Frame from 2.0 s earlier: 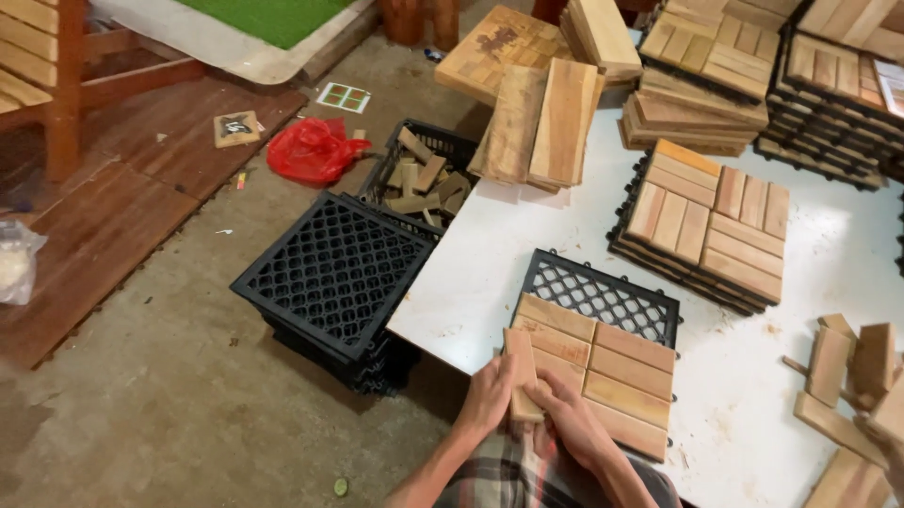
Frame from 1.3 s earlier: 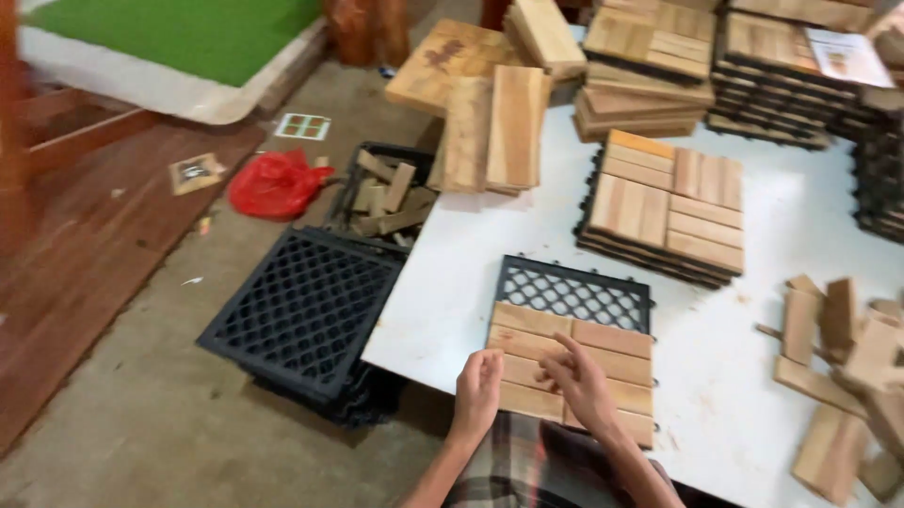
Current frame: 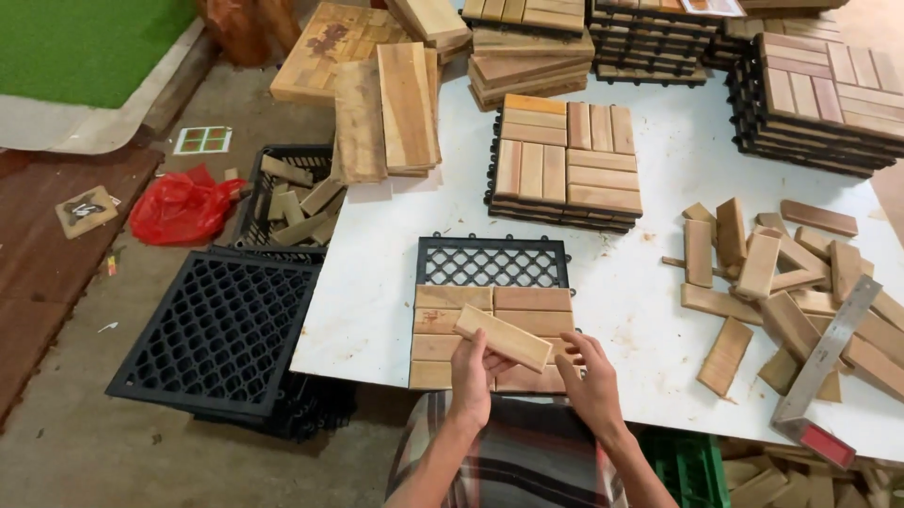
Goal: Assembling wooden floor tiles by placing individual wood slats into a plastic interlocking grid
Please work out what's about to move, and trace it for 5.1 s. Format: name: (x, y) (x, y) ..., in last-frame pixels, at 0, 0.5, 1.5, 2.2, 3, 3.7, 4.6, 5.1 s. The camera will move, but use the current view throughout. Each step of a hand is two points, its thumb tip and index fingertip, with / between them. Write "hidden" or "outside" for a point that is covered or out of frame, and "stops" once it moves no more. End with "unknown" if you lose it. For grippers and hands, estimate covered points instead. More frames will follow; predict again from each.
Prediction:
pale wood slat: (503, 339) (525, 325) (529, 271) stops
tan wood slat: (725, 356) (725, 356) (725, 356) (725, 356) (532, 296) (464, 271) (452, 271) (446, 272)
left hand: (481, 329)/(493, 329) (488, 323)/(488, 310) (493, 284)/(492, 274) (488, 292)/(496, 281) (499, 296)/(498, 269) (444, 279)/(427, 259) (495, 280)/(492, 259) (492, 294)/(485, 271)
right hand: (560, 358)/(560, 336) (569, 349)/(571, 316) (552, 289)/(568, 270) (668, 332)/(704, 319) (572, 286)/(552, 288) (488, 277)/(502, 257) (495, 287)/(485, 266) (513, 281)/(502, 269)

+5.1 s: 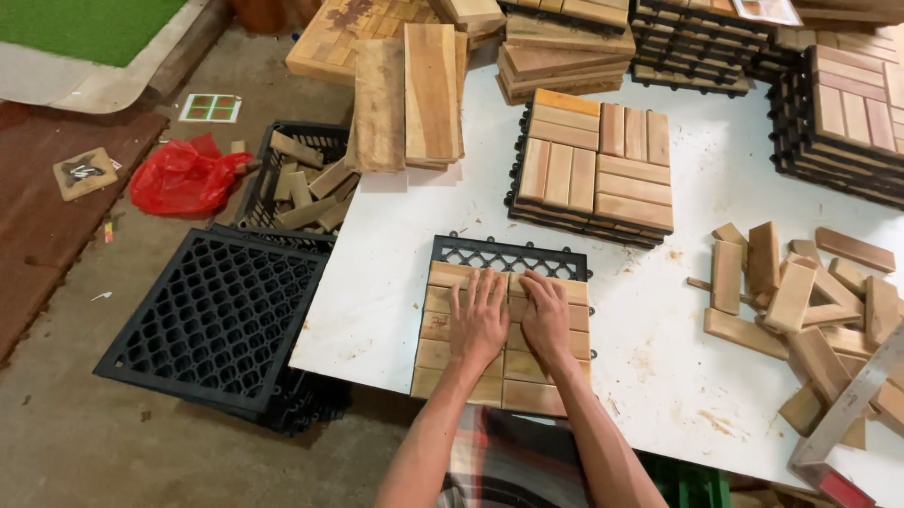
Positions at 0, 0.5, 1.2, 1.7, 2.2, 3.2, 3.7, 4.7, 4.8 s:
light wood slat: (790, 296) (790, 296) (761, 293) (510, 292) (519, 293) (550, 263) stops
dark knotted wood slat: (763, 258) (763, 258) (763, 258) (763, 258) (763, 258) (763, 258) (763, 258) (594, 270) (559, 277)
left hand: (509, 307)/(503, 281) (501, 307)/(492, 273) (511, 303)/(497, 266) (484, 294)/(478, 280) (476, 292)/(477, 282) (516, 277)/(515, 263) (514, 278)/(515, 274) (524, 270)/(519, 256) (521, 273)/(511, 254)
right hand: (531, 294)/(520, 280) (544, 326)/(541, 303) (735, 322)/(752, 304) (529, 331)/(523, 299) (545, 325)/(556, 283) (557, 282)/(586, 260) (551, 286)/(565, 261) (639, 293)/(619, 287) (605, 283)/(586, 283)

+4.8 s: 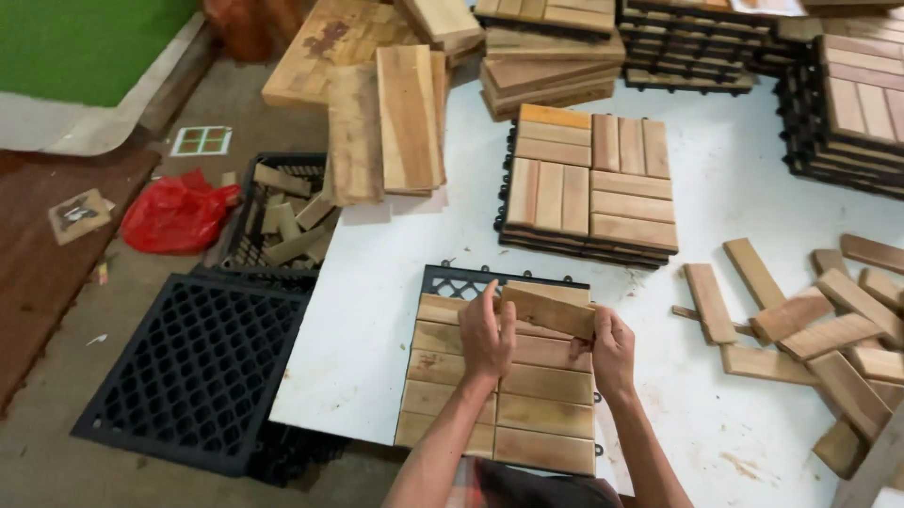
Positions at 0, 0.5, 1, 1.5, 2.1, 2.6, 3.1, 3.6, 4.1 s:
dark knotted wood slat: (548, 312) (530, 311) (419, 368) (355, 308) (280, 239) stops
light brown wood slat: (709, 302) (709, 302) (709, 302) (709, 302) (676, 288) (499, 325) stops
left hand: (508, 305)/(497, 284) (487, 301)/(479, 281) (395, 391)/(381, 389) (460, 373)/(451, 351) (511, 387)/(504, 359) (482, 335)/(476, 320) (489, 336)/(473, 315) (489, 336)/(473, 314) (482, 339)/(469, 313)
right hand: (602, 311)/(581, 311) (569, 307)/(555, 311) (402, 406)/(409, 422) (484, 341)/(484, 323) (678, 325)/(678, 315) (520, 368)/(535, 326) (513, 384)/(528, 331) stops

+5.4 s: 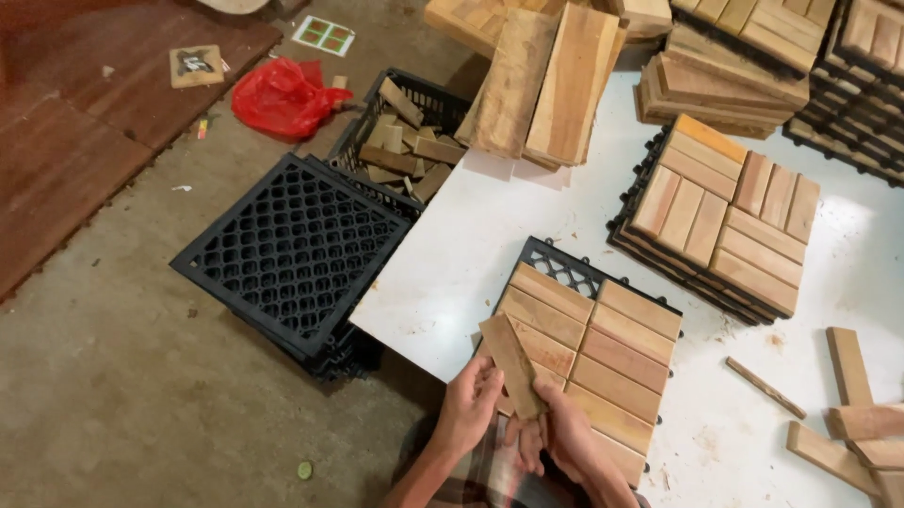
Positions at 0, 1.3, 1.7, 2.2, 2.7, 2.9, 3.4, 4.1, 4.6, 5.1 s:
black plastic grid tile base with slats: (576, 360) (576, 360) (576, 360) (576, 360) (576, 360) (576, 360) (576, 360) (570, 349) (564, 340) (582, 342)
beige wood slat: (831, 457) (822, 433) (726, 390) (597, 357) (584, 311) (584, 260) (579, 261) (553, 296) stops
left hand: (502, 372)/(508, 365) (589, 391)/(596, 379) (611, 403)/(607, 381) (552, 341)/(564, 338) (546, 301)/(535, 283) (551, 253)/(534, 236) (554, 266)/(550, 250) (508, 335)/(491, 299) (476, 367)/(472, 345) (505, 412)/(486, 415)
right hand: (538, 376)/(501, 395) (777, 427)/(809, 416) (705, 392)/(706, 394) (586, 377)/(622, 341) (587, 351)/(622, 322) (585, 289)/(620, 269) (584, 286)/(611, 267) (607, 376)/(638, 352) (585, 435)/(621, 385) (617, 439)/(696, 414)

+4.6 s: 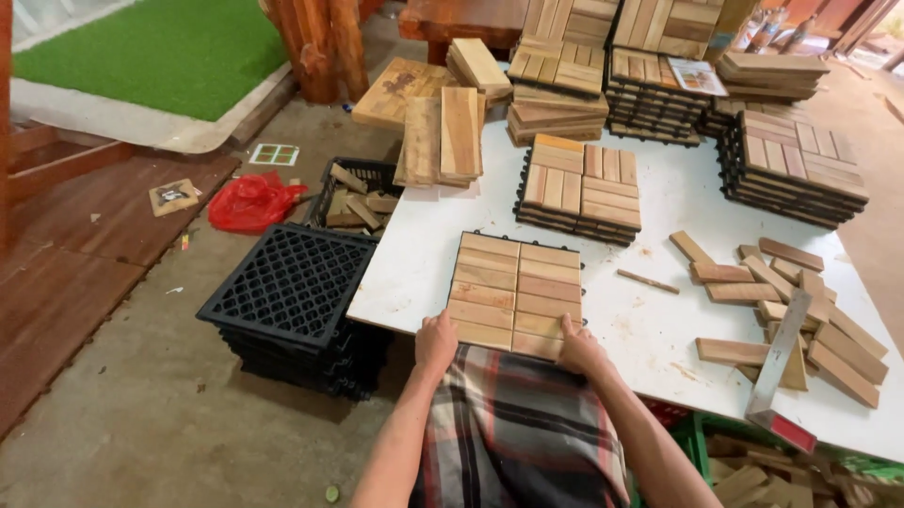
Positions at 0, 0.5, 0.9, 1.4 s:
black plastic grid tile base with slats: (514, 295) (523, 284) (520, 284) (496, 276)
left hand: (455, 325)/(448, 313) (481, 336)/(470, 344) (519, 362)/(498, 364) (585, 359)/(574, 356)
right hand: (552, 359)/(565, 314) (570, 345)/(613, 308) (564, 339)/(605, 285) (572, 288)/(588, 272)

